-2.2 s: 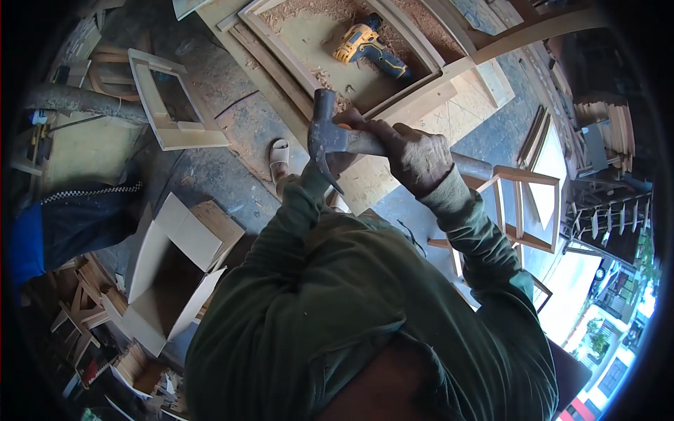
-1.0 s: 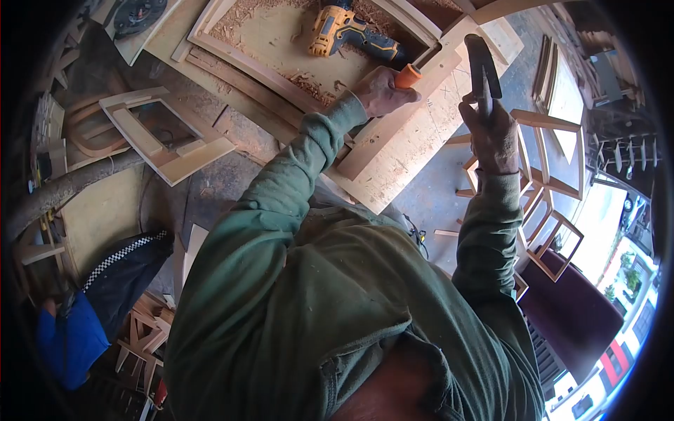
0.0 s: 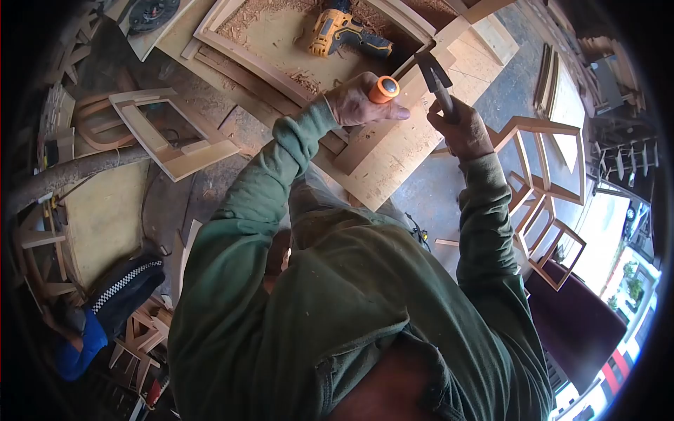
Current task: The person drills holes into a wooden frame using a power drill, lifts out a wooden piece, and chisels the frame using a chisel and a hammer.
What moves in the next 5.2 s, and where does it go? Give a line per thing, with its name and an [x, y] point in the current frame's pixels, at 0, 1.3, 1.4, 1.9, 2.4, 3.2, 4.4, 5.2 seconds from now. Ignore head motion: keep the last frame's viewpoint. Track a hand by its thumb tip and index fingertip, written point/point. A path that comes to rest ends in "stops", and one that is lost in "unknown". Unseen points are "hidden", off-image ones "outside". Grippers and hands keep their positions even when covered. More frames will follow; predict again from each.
claw hammer: [439, 89] [405, 126] [405, 126] [402, 129] [478, 122] [536, 69] [536, 3] [524, 2]
orange-handled chisel: [379, 95] [304, 94] [302, 99] [309, 97] [347, 16] [428, 16] outside outside
left hand: [406, 114]/[385, 111] [320, 112]/[313, 92] [317, 111]/[307, 83] [321, 114]/[312, 88] [365, 0]/[367, 13] outside outside outside
right hand: [432, 117]/[437, 114] [397, 145]/[412, 151] [398, 142]/[412, 150] [388, 143]/[399, 150] [464, 141]/[470, 144] [527, 101]/[520, 92] [550, 35]/[545, 24] [542, 38]/[531, 18]

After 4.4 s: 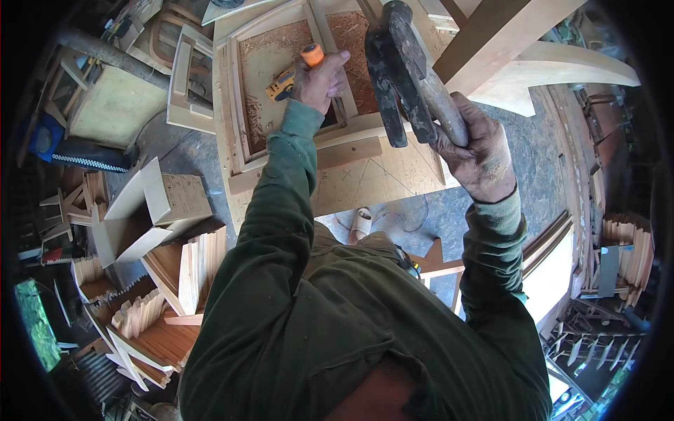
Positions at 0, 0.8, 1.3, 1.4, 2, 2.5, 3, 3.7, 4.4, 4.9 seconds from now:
claw hammer: [419, 79] [404, 79] [392, 89] [394, 90] [404, 30] [471, 29] [380, 75] [390, 70] [369, 76] [395, 121]
orange-handled chisel: [318, 67] [329, 68] [327, 59] [329, 60] [341, 77] [345, 79] [328, 67] [331, 64] [356, 79] [333, 74]
left hand: [346, 56]/[333, 69] [350, 62]/[350, 66] [337, 54]/[342, 55] [343, 57]/[346, 57] [370, 76]/[362, 81] [373, 82]/[363, 86] [347, 68]/[348, 69] [355, 63]/[349, 71] [379, 79]/[374, 73] [354, 70]/[353, 76]
right hand: [423, 126]/[432, 114] [405, 128]/[420, 106] [397, 137]/[411, 111] [398, 139]/[412, 111] [409, 79]/[411, 38] [445, 48]/[455, 20] [401, 114]/[407, 96] [402, 111]/[412, 92] [408, 99]/[402, 81] [383, 160]/[393, 145]

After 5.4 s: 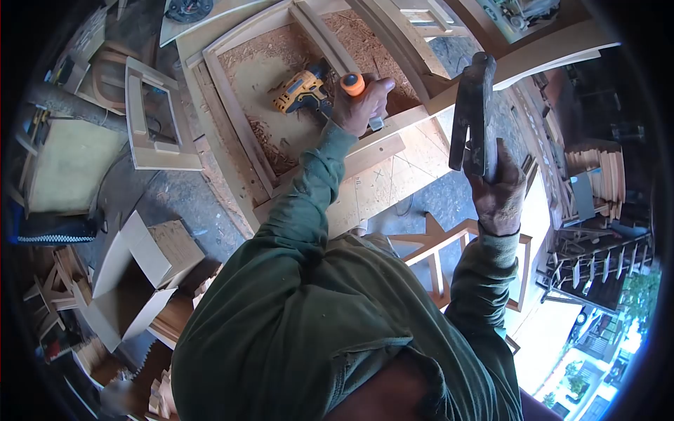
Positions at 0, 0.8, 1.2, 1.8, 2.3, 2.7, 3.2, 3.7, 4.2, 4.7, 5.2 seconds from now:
claw hammer: [479, 124] [450, 101] [531, 78] [423, 151] [428, 201] [416, 199] [418, 195] [418, 194] [411, 201] [449, 133] [471, 71]
orange-handled chisel: [358, 95] [366, 100] [383, 95] [390, 97] [404, 117] [383, 122] [394, 122] [377, 111] [375, 71] [381, 77] [394, 83]
left hand: [387, 81]/[370, 99] [380, 89]/[382, 92] [409, 92]/[401, 95] [415, 98]/[401, 106] [430, 117]/[406, 125] [412, 121]/[390, 126] [422, 121]/[398, 125] [403, 113]/[393, 118] [403, 70]/[400, 77] [406, 71]/[397, 79] [415, 88]/[414, 83]
right hand: [468, 163]/[482, 135] [449, 141]/[462, 117] [519, 106]/[543, 57] [430, 180]/[434, 162] [431, 225]/[438, 215] [415, 223]/[420, 208] [422, 218]/[423, 214] [424, 216]/[424, 212] [421, 228]/[428, 225] [457, 165]/[463, 153] [479, 110]/[483, 90]

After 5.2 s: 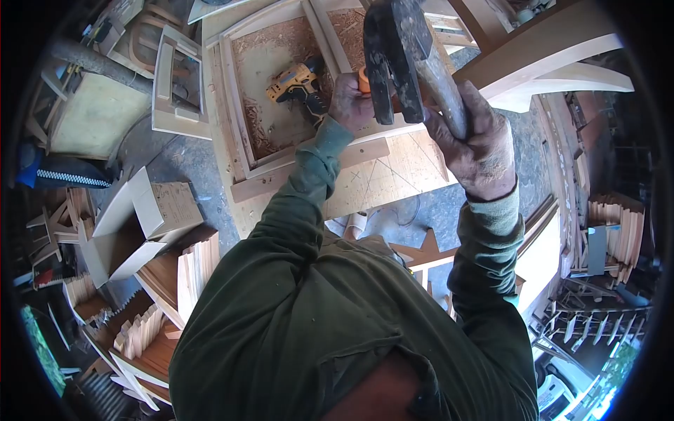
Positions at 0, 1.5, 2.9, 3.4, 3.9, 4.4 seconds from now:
claw hammer: [421, 65] [606, 83] [402, 83] [396, 62] [400, 65] [377, 103]
orange-handled chisel: [363, 82] [381, 98] [309, 73] [326, 84] [334, 86] [328, 89]
left hand: [387, 89]/[387, 84] [404, 100]/[391, 107] [339, 59]/[325, 77] [353, 69]/[349, 84] [354, 75]/[349, 82] [370, 94]/[361, 81]
right hand: [427, 114]/[438, 90] [495, 99]/[525, 43] [391, 119]/[406, 96] [404, 100]/[414, 71] [409, 103]/[417, 81] [419, 112]/[412, 94]

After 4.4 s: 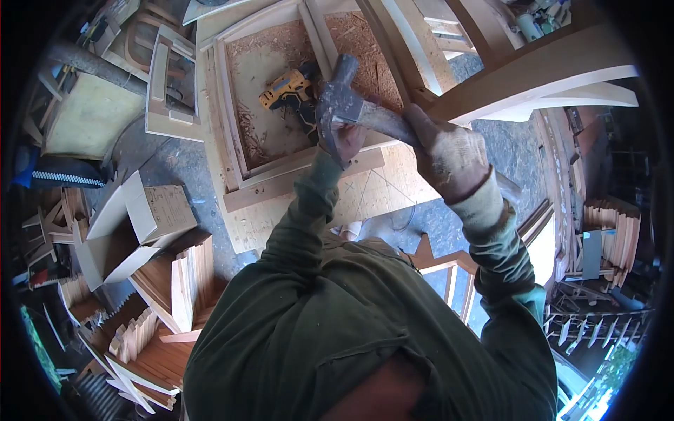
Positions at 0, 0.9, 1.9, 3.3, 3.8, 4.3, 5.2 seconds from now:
claw hammer: [374, 118] [416, 102] [393, 104] [366, 110] [391, 101] [375, 123] [391, 108]
orange-handled chisel: [323, 100] [310, 108] [326, 112] [313, 97] [325, 103] [310, 102] [283, 102]
left hand: [366, 107]/[358, 93] [339, 109]/[339, 118] [350, 125]/[363, 128] [340, 110]/[347, 113] [354, 114]/[349, 121] [392, 134]/[395, 117] [301, 80]/[297, 96]
right hand: [418, 129]/[411, 110] [420, 137]/[434, 106] [399, 141]/[409, 98] [394, 144]/[392, 124] [398, 138]/[401, 99] [405, 157]/[401, 140] [393, 148]/[402, 122]

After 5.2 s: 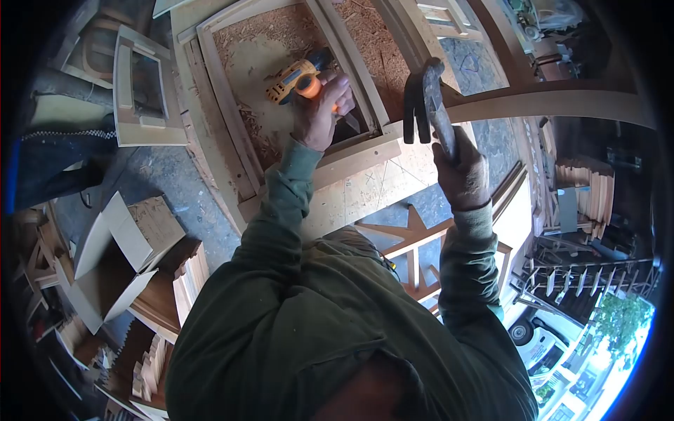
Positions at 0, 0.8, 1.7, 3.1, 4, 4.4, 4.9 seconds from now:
claw hammer: [434, 111] [456, 96] [429, 127] [366, 17] [364, 25] [395, 14] [391, 51]
orange-handled chisel: [324, 101] [380, 100] hidden [363, 114] [364, 110] [332, 66] [311, 80]
left hand: [345, 77]/[340, 95] [402, 101]/[409, 93] [421, 114]/[420, 101] [381, 58]/[366, 74] [343, 49]/[333, 66] [338, 34]/[335, 52] [331, 67]/[326, 80]
right hand: [437, 148]/[445, 124] [465, 127]/[470, 100] [459, 148]/[457, 132] [395, 42]/[395, 27] [399, 55]/[395, 38] [407, 48]/[414, 32] [392, 81]/[399, 74]

